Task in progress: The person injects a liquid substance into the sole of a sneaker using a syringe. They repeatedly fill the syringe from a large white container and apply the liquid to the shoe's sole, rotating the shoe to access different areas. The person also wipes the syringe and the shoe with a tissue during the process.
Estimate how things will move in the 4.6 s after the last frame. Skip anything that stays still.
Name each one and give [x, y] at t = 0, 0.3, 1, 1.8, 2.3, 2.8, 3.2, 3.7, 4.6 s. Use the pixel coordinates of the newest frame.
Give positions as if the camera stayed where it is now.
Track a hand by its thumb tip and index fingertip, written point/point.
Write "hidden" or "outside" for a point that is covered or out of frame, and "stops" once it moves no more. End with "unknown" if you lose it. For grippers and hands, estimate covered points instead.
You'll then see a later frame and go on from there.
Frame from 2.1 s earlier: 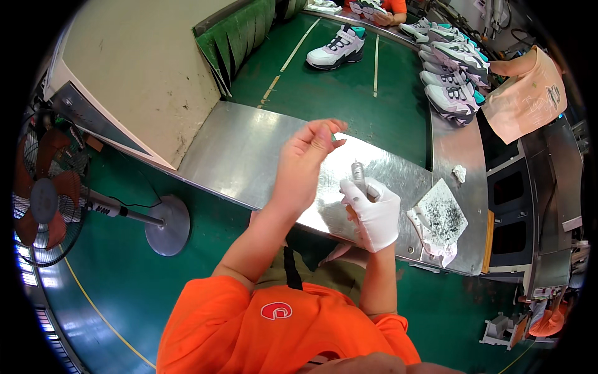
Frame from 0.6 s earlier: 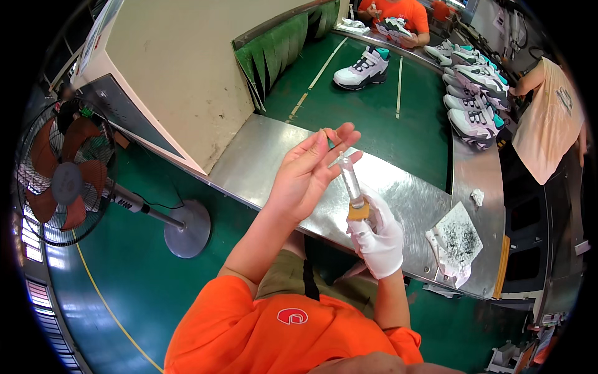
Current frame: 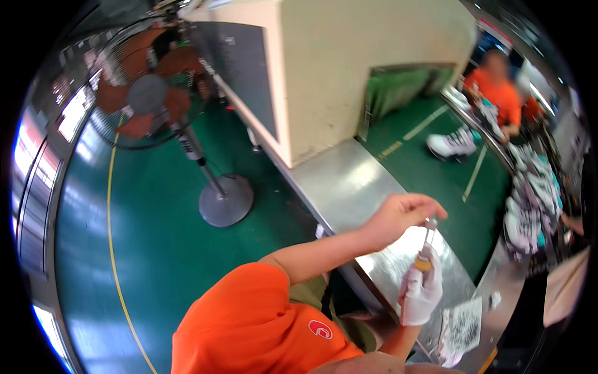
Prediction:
clear syringe with green needle tip: [425, 251] [428, 244] [422, 247] [453, 252] [478, 265] [501, 270] [511, 265] [515, 245] [537, 214]
left hand: [431, 207]/[438, 215] [435, 204]/[436, 212] [440, 203]/[440, 219] [481, 201]/[478, 221] [503, 231]/[505, 241] [538, 225]/[540, 249] [539, 224]/[543, 232] [479, 264]/[493, 238] [299, 257]/[303, 261]
right hand: [412, 271]/[425, 248] [419, 263]/[438, 242] [409, 259]/[417, 247] [428, 262]/[463, 232] [450, 314]/[485, 258] [421, 303]/[505, 270] [454, 279]/[502, 260] [467, 270]/[501, 238] [502, 235]/[531, 203]

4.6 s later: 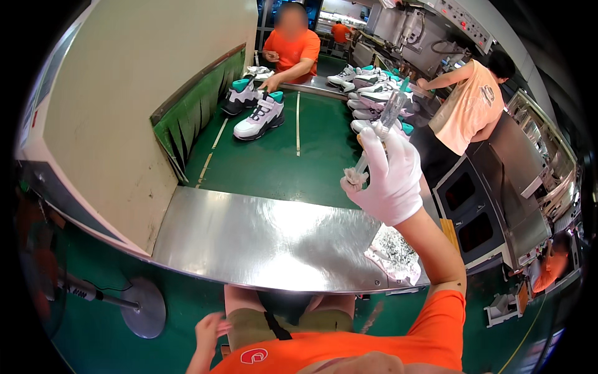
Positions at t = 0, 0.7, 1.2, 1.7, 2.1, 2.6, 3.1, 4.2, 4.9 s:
clear syringe with green needle tip: [380, 131] [325, 86] [322, 74] [354, 70] [396, 121] [425, 149] [445, 162] [400, 279] [412, 275]
small crumpled white tissue: [404, 204] [404, 204] [404, 204] [404, 204] [404, 204] [404, 204] [404, 204] [404, 204] [378, 209]
left hand: [223, 313]/[229, 312] [227, 271]/[229, 272] [225, 266]/[228, 267] [224, 272]/[226, 274] [222, 293]/[224, 295] [217, 315]/[219, 318] [205, 317]/[205, 320] [386, 251]/[386, 231] [381, 207]/[379, 203]
right hand: [357, 173]/[363, 130] [318, 113]/[311, 85] [313, 103]/[306, 74] [338, 103]/[335, 70] [377, 154]/[377, 115] [401, 175]/[414, 139] [421, 184]/[435, 157] [381, 316]/[398, 278] [404, 313]/[411, 272]

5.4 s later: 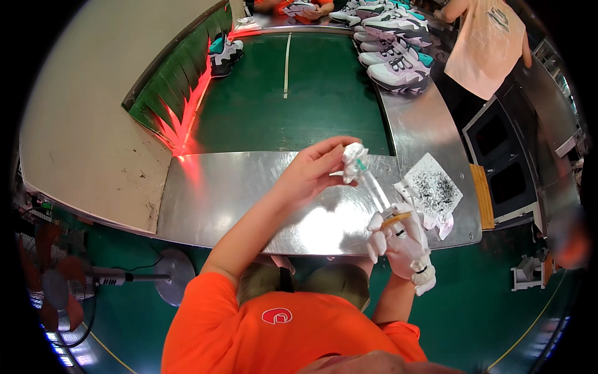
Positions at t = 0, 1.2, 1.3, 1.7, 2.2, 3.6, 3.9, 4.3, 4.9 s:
clear syringe with green needle tip: [386, 208] [368, 214] [371, 218] [356, 219] [349, 221] [403, 206] [426, 201] [472, 164] [485, 163]
small crumpled white tissue: [354, 161] [353, 155] [337, 144] [337, 148] [336, 142] [415, 132] [401, 125] [378, 166] [368, 165]
left hand: [341, 149]/[356, 143] [341, 148]/[353, 141] [325, 133]/[337, 125] [324, 139]/[334, 131] [327, 129]/[340, 126] [413, 122]/[418, 117] [399, 117]/[402, 111] [376, 158]/[380, 153] [366, 160]/[370, 154]
right hand: [412, 265]/[386, 206] [386, 251]/[367, 214] [387, 241]/[368, 215] [358, 291]/[363, 218] [353, 295]/[349, 226] [394, 254]/[394, 211] [413, 235]/[414, 202] [440, 198]/[463, 161] [452, 194]/[474, 156]

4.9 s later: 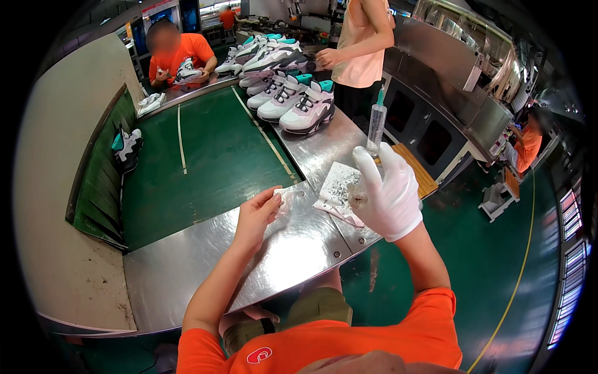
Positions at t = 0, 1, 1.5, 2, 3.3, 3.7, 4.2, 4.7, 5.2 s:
clear syringe with green needle tip: [373, 147] [354, 227] [378, 228] [375, 218] [358, 226] [360, 229] [362, 243] [362, 221] [365, 219]
small crumpled white tissue: [283, 199] [305, 181] [335, 176] [346, 181] [334, 175] [326, 167] [331, 159] [329, 141] [329, 141]
left hand: [277, 197]/[280, 189] [306, 180]/[305, 171] [330, 169]/[334, 166] [338, 187]/[342, 168] [341, 180]/[340, 169] [333, 175]/[330, 162] [334, 165]/[341, 144] [320, 173]/[331, 155] [317, 214]/[326, 201]
right hand: [358, 189]/[357, 148] [350, 271]/[353, 220] [395, 259]/[379, 226] [403, 228]/[384, 211] [373, 267]/[358, 225] [361, 282]/[358, 230] [361, 290]/[360, 243] [351, 272]/[361, 221] [356, 234]/[367, 227]

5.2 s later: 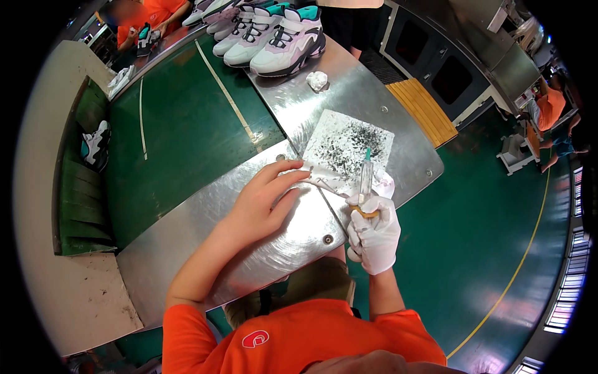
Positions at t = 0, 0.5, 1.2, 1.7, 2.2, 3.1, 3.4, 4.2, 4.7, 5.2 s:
clear syringe with green needle tip: [364, 194] [372, 202] [397, 229] [386, 222] [328, 176] [344, 203] [348, 207] [337, 198] [344, 202] [344, 198]
small crumpled white tissue: [318, 80] [318, 80] [318, 80] [318, 80] [318, 80] [318, 80] [318, 80] [318, 80] [202, 95] [324, 106]
white, lilac and black sneaker: [288, 47] [288, 47] [288, 47] [288, 47] [288, 47] [287, 46] [256, 46] [205, 244] stops
left hand: [295, 193]/[307, 175] [319, 199]/[328, 184] [325, 214]/[333, 204] [324, 217]/[329, 209] [317, 149]/[328, 160] [265, 55]/[264, 66] [236, 30]/[217, 21] [184, 191]/[188, 173] [196, 103]/[203, 88] [315, 113]/[331, 91]
right hand: [351, 214]/[366, 207] [364, 216]/[368, 213] [401, 245]/[405, 233] [396, 222]/[392, 224] [358, 245]/[326, 165] [331, 269]/[343, 197] [338, 270]/[345, 206] [335, 248]/[333, 191] [331, 260]/[340, 205] [333, 262]/[342, 194]

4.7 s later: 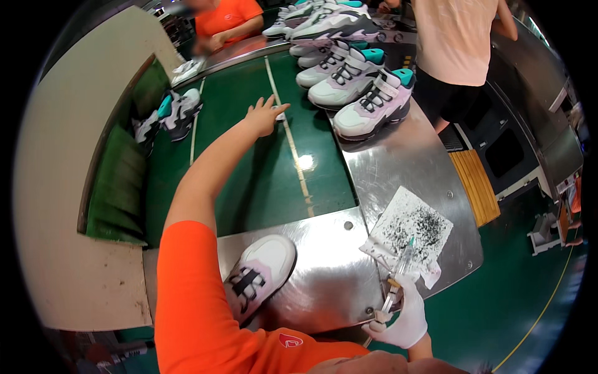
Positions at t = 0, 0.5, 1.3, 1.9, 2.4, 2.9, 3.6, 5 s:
clear syringe with green needle tip: [398, 279] [401, 278] [411, 276] [401, 280] [312, 279] [309, 277] [405, 279] [303, 280]
small crumpled white tissue: [279, 115] [401, 173] [428, 162] stops
white, lilac and black sneaker: [257, 278] [257, 278] [242, 296] [240, 296] [237, 296] [237, 296] [242, 294] [238, 296]
left hand: [272, 122]/[283, 109] [397, 185]/[418, 167] [214, 332]/[220, 334] [215, 330]/[216, 328] [215, 331]/[217, 331] [216, 332]/[218, 331] [210, 324]/[211, 324] [216, 333]/[218, 334]
right hand: [368, 325]/[394, 281] [371, 329]/[401, 273] [399, 327]/[414, 269] [396, 310]/[413, 268] [369, 284]/[314, 266] [372, 266]/[305, 267] [385, 331]/[409, 272] [373, 301]/[301, 266]

